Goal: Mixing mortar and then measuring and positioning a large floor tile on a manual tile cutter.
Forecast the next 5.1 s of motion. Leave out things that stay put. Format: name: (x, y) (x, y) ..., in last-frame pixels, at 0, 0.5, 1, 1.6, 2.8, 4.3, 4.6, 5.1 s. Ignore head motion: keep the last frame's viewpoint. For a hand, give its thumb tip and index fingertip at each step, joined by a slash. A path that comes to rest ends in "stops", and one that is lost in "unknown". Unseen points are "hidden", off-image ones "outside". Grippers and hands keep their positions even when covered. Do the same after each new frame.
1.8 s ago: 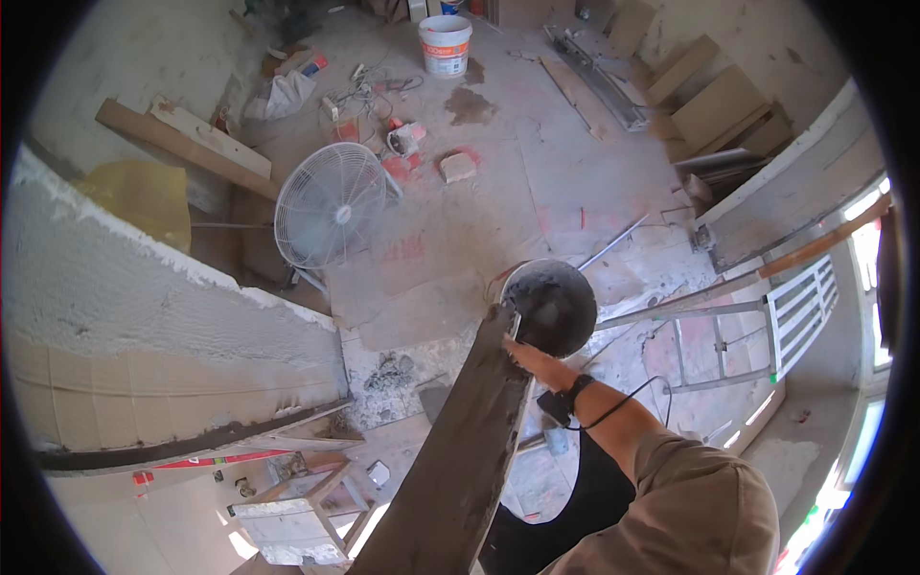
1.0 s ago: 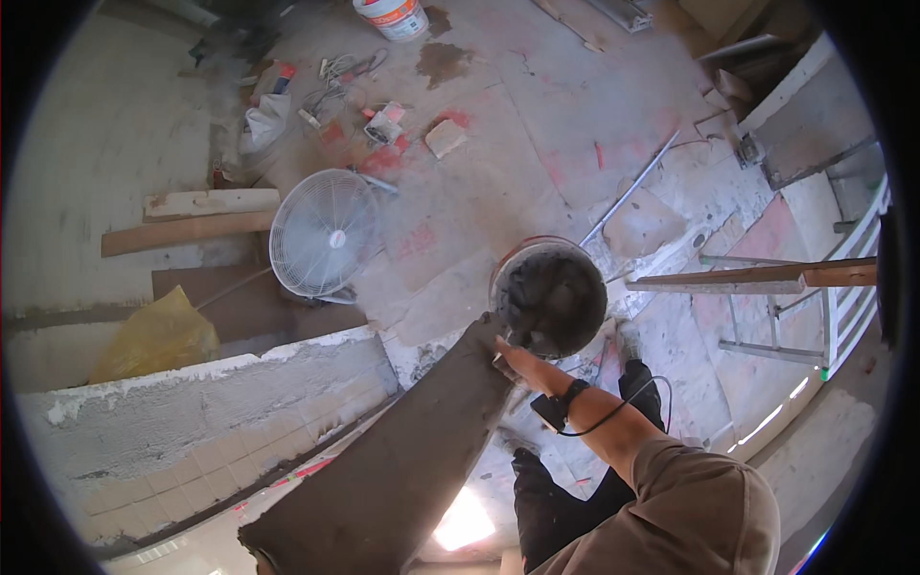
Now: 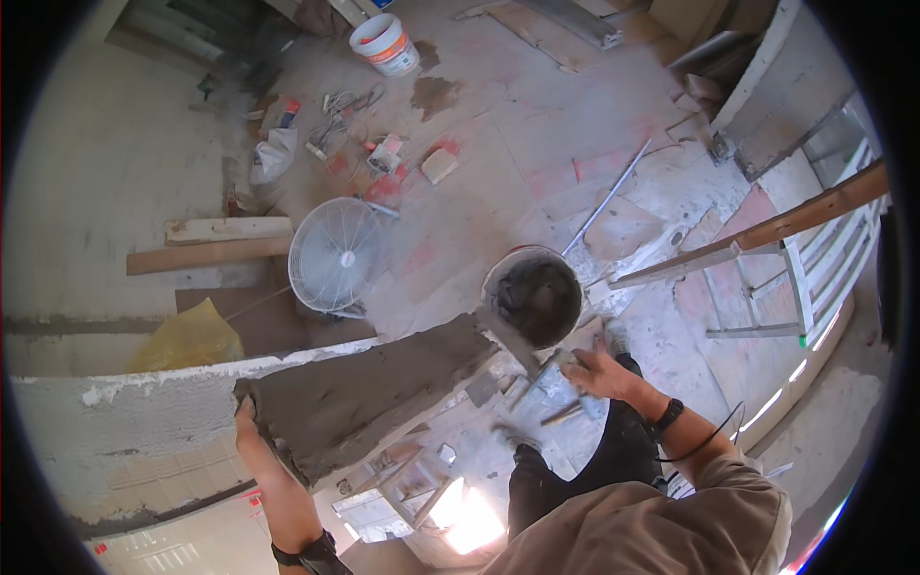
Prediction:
long mortar-coated tile: (367, 395) (376, 398) (395, 386) (369, 400) (387, 378) (410, 394) (411, 399) (380, 429)
narrow steel trowel: (529, 355) (485, 394) (480, 352) (488, 331) (470, 413) (466, 370) (510, 332) (529, 322)
left hand: (246, 402)/(268, 379) (243, 427)/(254, 398) (241, 410)/(260, 392) (249, 411)/(260, 389) (280, 357)/(301, 340) (309, 396)/(308, 352) (301, 421)/(294, 379) (290, 452)/(286, 416)
right hand: (566, 363)/(575, 365) (533, 397)/(546, 385) (508, 364)/(522, 364) (521, 343)/(532, 355) (526, 425)/(541, 406) (507, 386)/(523, 379) (520, 350)/(534, 356) (535, 340)/(541, 343)

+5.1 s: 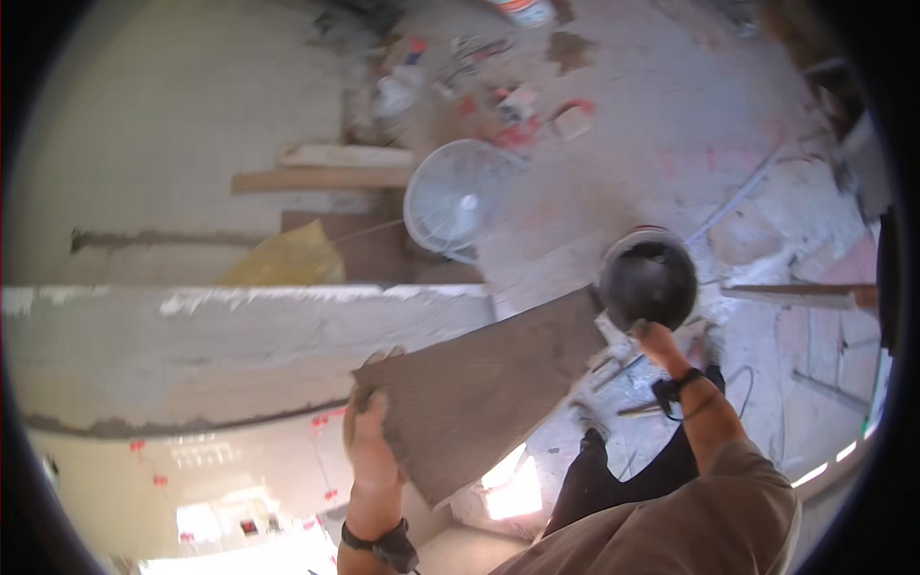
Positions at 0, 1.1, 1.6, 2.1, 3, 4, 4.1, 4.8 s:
long mortar-coated tile: (474, 391) (472, 473) (456, 436) (443, 409) (435, 388) (451, 401) stops
narrow steel trowel: (635, 309) (639, 373) (617, 375) (655, 387) (644, 393) (655, 330) (669, 329) (669, 258)
left hand: (375, 397)/(378, 358) (435, 499)/(436, 490) (423, 447)/(426, 444) (424, 423)/(419, 422) (379, 386)/(392, 386) (484, 480)/(482, 470) (499, 476)/(499, 469) (575, 458)/(588, 458)
right hand: (636, 329)/(640, 334) (632, 354)/(647, 366) (628, 393)/(638, 410) (666, 411)/(672, 427) (663, 422)/(670, 439) (665, 335)/(671, 352) (672, 335)/(680, 352) (661, 272)/(662, 277)

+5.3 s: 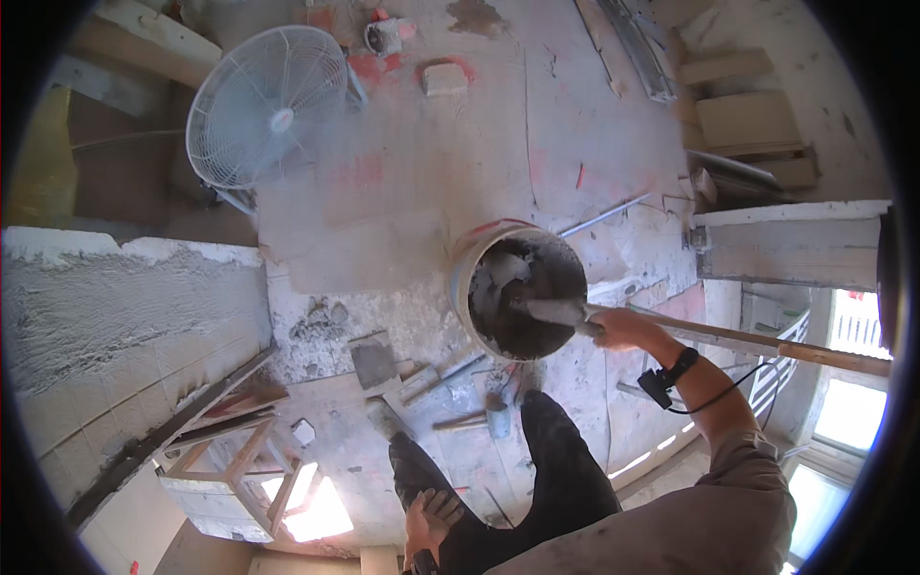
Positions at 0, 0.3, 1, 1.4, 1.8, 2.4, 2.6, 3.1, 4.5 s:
narrow steel trowel: (558, 312) (565, 345) (526, 324) (517, 390) (393, 389) (358, 369) (358, 369) (358, 369) hidden
bucket of dark mortar: (522, 292) (522, 292) (522, 292) (522, 292) (522, 292) (522, 292) (522, 292) (521, 295) (496, 189)
left hand: (421, 490)/(432, 487) (420, 498)/(431, 493) (425, 495)/(435, 489) (417, 503)/(429, 492) (407, 516)/(422, 503) (402, 452)/(417, 446) (420, 320)/(428, 329) (510, 326)/(490, 331) (511, 248)/(499, 257)
right hand: (598, 334)/(593, 325) (577, 343)/(582, 353) (530, 361)/(535, 353) (523, 431)/(528, 402) (397, 405)/(412, 412) (532, 413)/(530, 414) (592, 416)/(587, 423) (577, 348)/(593, 315) (527, 243)/(538, 246)

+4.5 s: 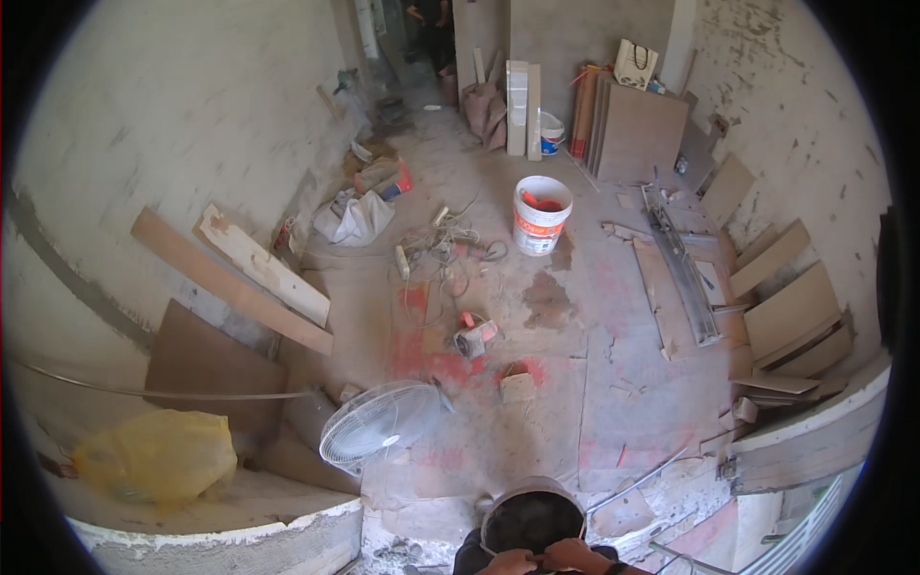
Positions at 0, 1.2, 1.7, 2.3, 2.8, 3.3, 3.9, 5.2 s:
bucket of dark mortar: (533, 523) (651, 343) (624, 261) (620, 217) (637, 181) (602, 146) (545, 131) (432, 116)
left hand: (534, 558)/(528, 557) (653, 370)/(645, 372) (629, 284)/(623, 289) (629, 236)/(622, 242) (640, 189)/(634, 193) (613, 155)/(608, 161) (566, 138)/(561, 145) (451, 116)/(448, 122)
right hand: (540, 561)/(551, 557) (659, 382)/(661, 390) (638, 288)/(644, 296) (638, 231)/(637, 236) (645, 194)/(647, 204) (619, 156)/(622, 162) (566, 130)/(565, 134) (451, 111)/(454, 114)

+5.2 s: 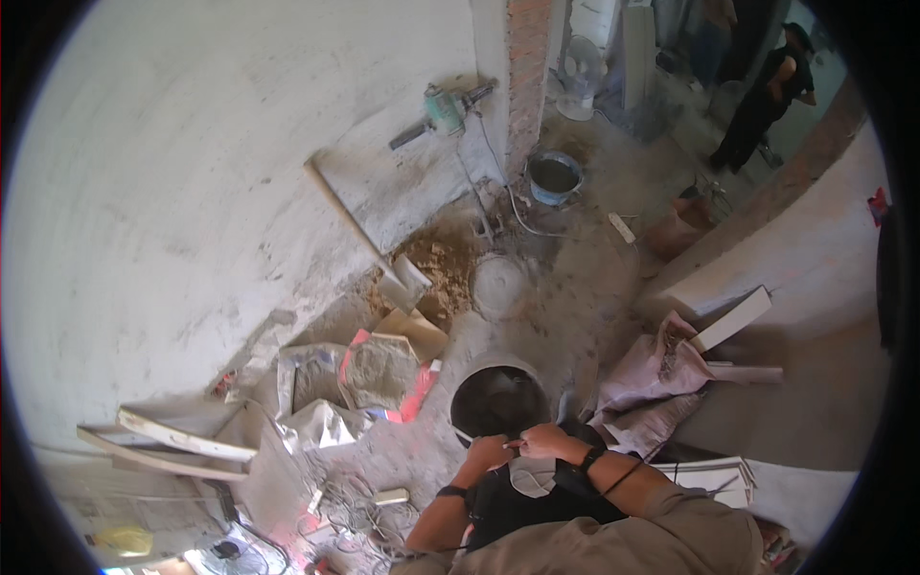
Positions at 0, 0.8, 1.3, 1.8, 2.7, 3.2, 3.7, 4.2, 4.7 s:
bucket of dark mortar: (497, 402) (473, 371) stops
green electric mortar mixer: (446, 115) (446, 115) (444, 119) (526, 191) (599, 242) (564, 308) (555, 324) (565, 328) (563, 332)
left hand: (512, 450)/(505, 444) (517, 448)/(509, 443) (447, 271)/(446, 278) (446, 225)/(443, 224) (543, 378)/(563, 381) (598, 394)/(588, 397) (573, 389)/(567, 390) (597, 379)/(593, 381) (592, 387)/(586, 389)
right hand: (522, 446)/(529, 442) (598, 216)/(602, 217) (474, 119)/(472, 117) (562, 190)/(553, 188) (611, 206)/(588, 216) (569, 244)/(554, 249) (568, 283)/(556, 284) (560, 281)/(553, 282) (555, 280)/(549, 283)

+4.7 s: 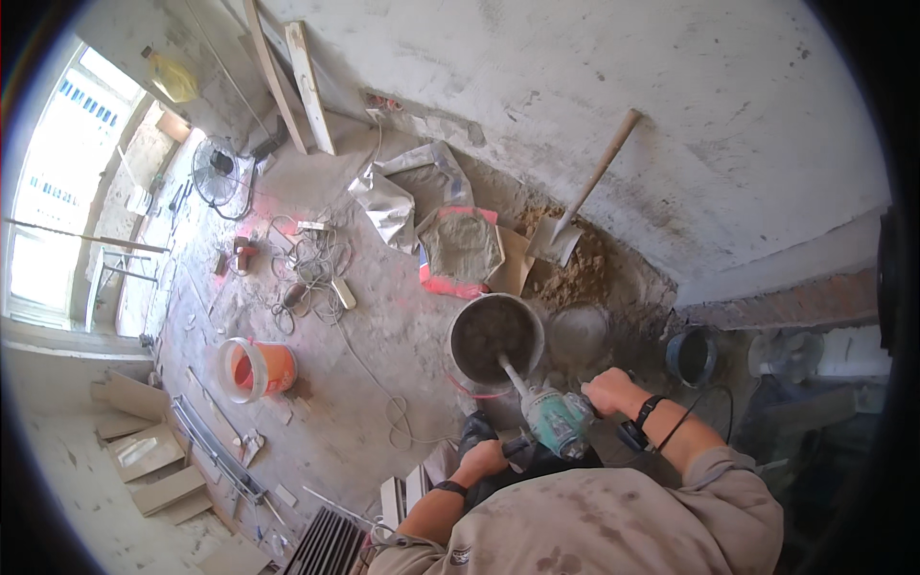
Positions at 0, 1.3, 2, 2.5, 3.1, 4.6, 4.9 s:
left hand: (505, 456)/(501, 450) (507, 457)/(506, 447) (511, 455)/(505, 448) (514, 459)/(508, 452) (519, 456)/(516, 448) (522, 467)/(514, 462) (529, 464)/(522, 459)
right hand: (600, 398)/(597, 392) (594, 385)/(591, 378) (599, 383)/(595, 376) (605, 396)/(603, 389) (599, 377)/(596, 372) (604, 397)/(600, 392) (602, 391)/(599, 386)

